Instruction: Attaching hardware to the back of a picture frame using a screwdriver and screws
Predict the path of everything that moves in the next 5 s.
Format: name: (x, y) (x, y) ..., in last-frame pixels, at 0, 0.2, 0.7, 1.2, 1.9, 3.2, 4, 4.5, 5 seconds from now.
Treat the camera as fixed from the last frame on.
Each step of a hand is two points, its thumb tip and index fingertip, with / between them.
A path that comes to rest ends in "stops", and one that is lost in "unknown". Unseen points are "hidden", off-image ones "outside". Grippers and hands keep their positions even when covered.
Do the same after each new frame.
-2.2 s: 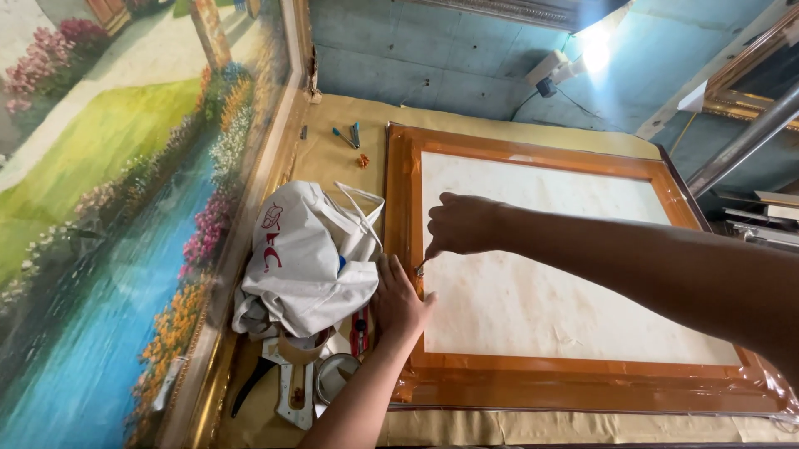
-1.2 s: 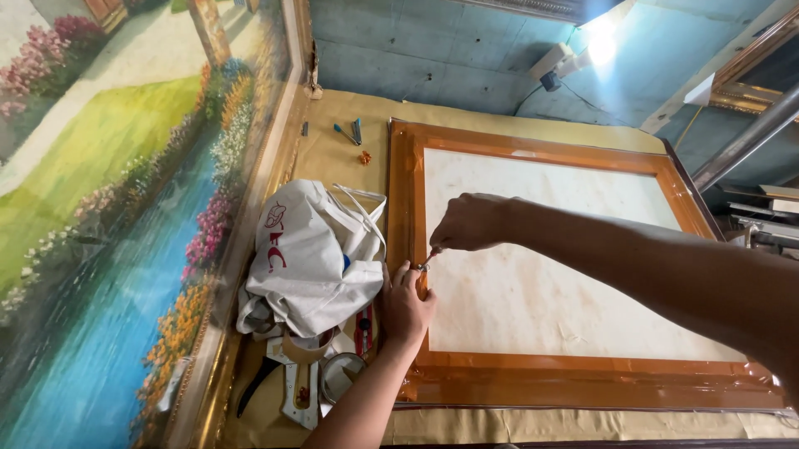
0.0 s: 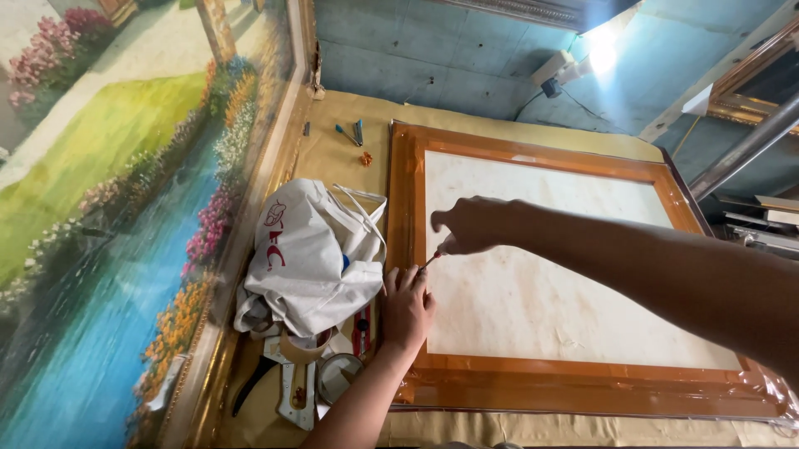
screwdriver with clear and red handle: (441, 251) (435, 250) (443, 250) (440, 250) (438, 251) (436, 251) (429, 254) (472, 266) (465, 269)
left hand: (427, 296)/(425, 273) (425, 295)/(423, 272) (426, 295)/(425, 271) (425, 295)/(424, 273) (425, 295)/(425, 273) (424, 300)/(425, 273) (422, 298)/(423, 276) (436, 320)/(429, 282) (437, 321)/(428, 281)
right hand: (443, 250)/(438, 238) (454, 248)/(440, 255) (460, 250)/(436, 236) (440, 245)/(441, 249) (437, 247)/(435, 245) (442, 245)/(430, 254) (427, 253)/(426, 250) (488, 256)/(489, 278) (477, 265)/(474, 267)

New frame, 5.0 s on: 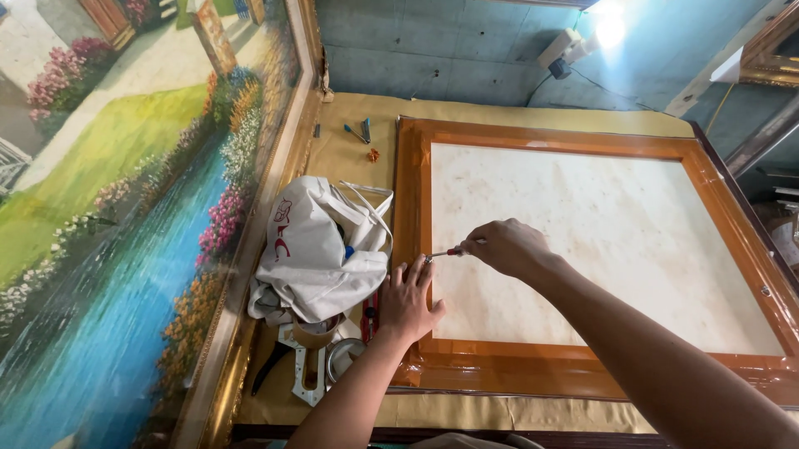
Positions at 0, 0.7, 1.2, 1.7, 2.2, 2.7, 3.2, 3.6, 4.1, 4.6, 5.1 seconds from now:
screwdriver with clear and red handle: (458, 249) (446, 250) (431, 243) (429, 243) (420, 238) (422, 242) (428, 240) (421, 235) (419, 242) (435, 229) (381, 303)
left hand: (441, 304)/(432, 265) (437, 307)/(430, 267) (430, 305)/(428, 264) (431, 307)/(428, 265) (427, 307)/(425, 265) (430, 308)/(426, 267) (431, 307)/(428, 265) (430, 306)/(428, 263) (431, 307)/(429, 266) (437, 315)/(428, 276) (371, 289)/(373, 250)
right hand: (468, 244)/(468, 248) (461, 242)/(463, 245) (451, 246)/(444, 248) (437, 245)/(439, 222) (431, 235)/(427, 237) (443, 240)/(434, 249) (445, 243)/(436, 217) (422, 226)/(426, 229) (428, 246)/(430, 252) (448, 208)/(451, 219) (377, 323)/(390, 291)

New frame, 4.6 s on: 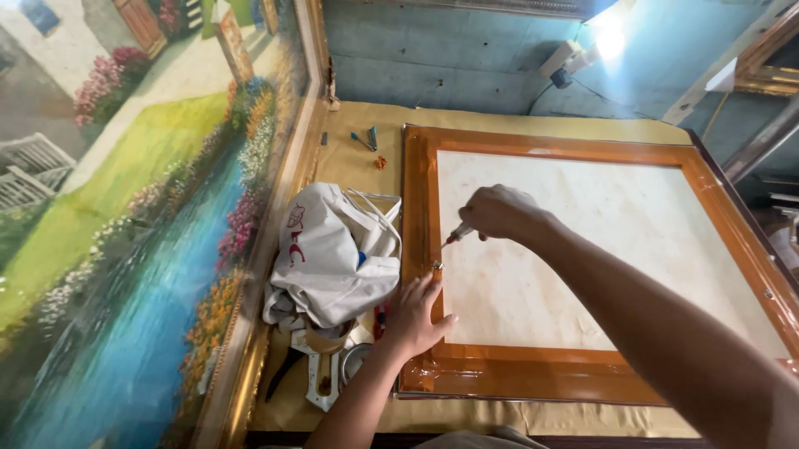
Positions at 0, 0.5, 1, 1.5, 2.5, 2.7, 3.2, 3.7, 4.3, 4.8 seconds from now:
screwdriver with clear and red handle: (457, 233) (400, 304) (396, 335) stops
white cloth bag with red logo: (335, 254) (331, 242) (326, 252) (322, 250) (355, 272) (354, 276) (365, 275) (357, 268) (344, 259) (354, 269)
blue spool of white cord: hidden hidden (341, 256) (374, 221) (399, 225) (400, 225) (329, 221) (373, 280) (396, 278) (382, 271)
left hand: (452, 319)/(442, 281) (388, 294)/(390, 255) (337, 305)/(297, 272) (357, 259)/(363, 259) (406, 234)/(411, 227) (398, 235)/(407, 222) (337, 227)/(335, 216) (344, 243)/(338, 233) (373, 277)/(365, 276) (377, 193)/(385, 195)
right hand: (463, 213)/(466, 224) (394, 327)/(404, 296) (348, 268)/(343, 258) (373, 256)/(381, 244) (457, 218)/(443, 212) (402, 269)/(398, 265) (442, 202)/(429, 214) (440, 216)/(438, 213) (429, 256)/(418, 241) (410, 209)/(378, 180)

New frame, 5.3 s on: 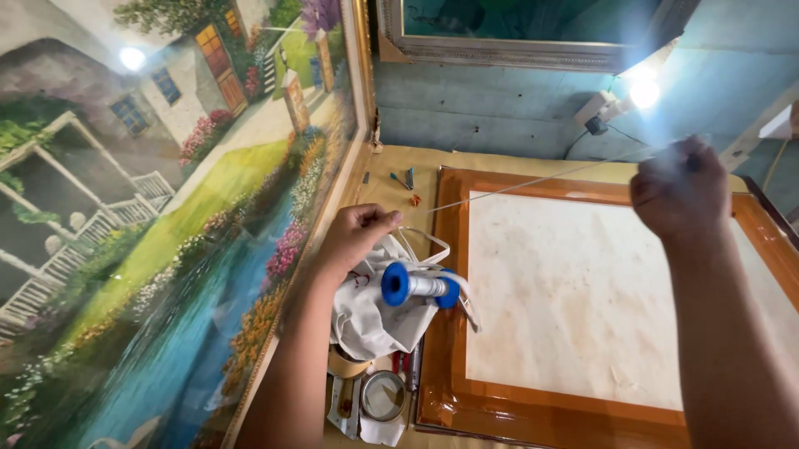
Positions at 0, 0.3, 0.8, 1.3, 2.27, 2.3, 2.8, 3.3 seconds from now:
blue spool of white cord: (421, 286) (398, 296) (355, 306) (360, 306) (360, 306) (360, 306) (360, 306) (371, 312)
length of white cord: (518, 186) (541, 209) (576, 262) (672, 304) (655, 324) (671, 323) (496, 338) (463, 329)
left hand: (401, 217)/(383, 236) (377, 202)/(345, 224) (393, 244)/(388, 258) (484, 274)/(481, 276) (503, 300)/(498, 298) (506, 301)/(500, 299) (470, 326)/(475, 327) (386, 225)/(395, 235)
right hand: (684, 141)/(692, 159) (750, 214)/(756, 214) outside outside (656, 266)/(640, 264) (624, 259)/(604, 259) (423, 304)/(424, 315) (400, 190)/(389, 198)

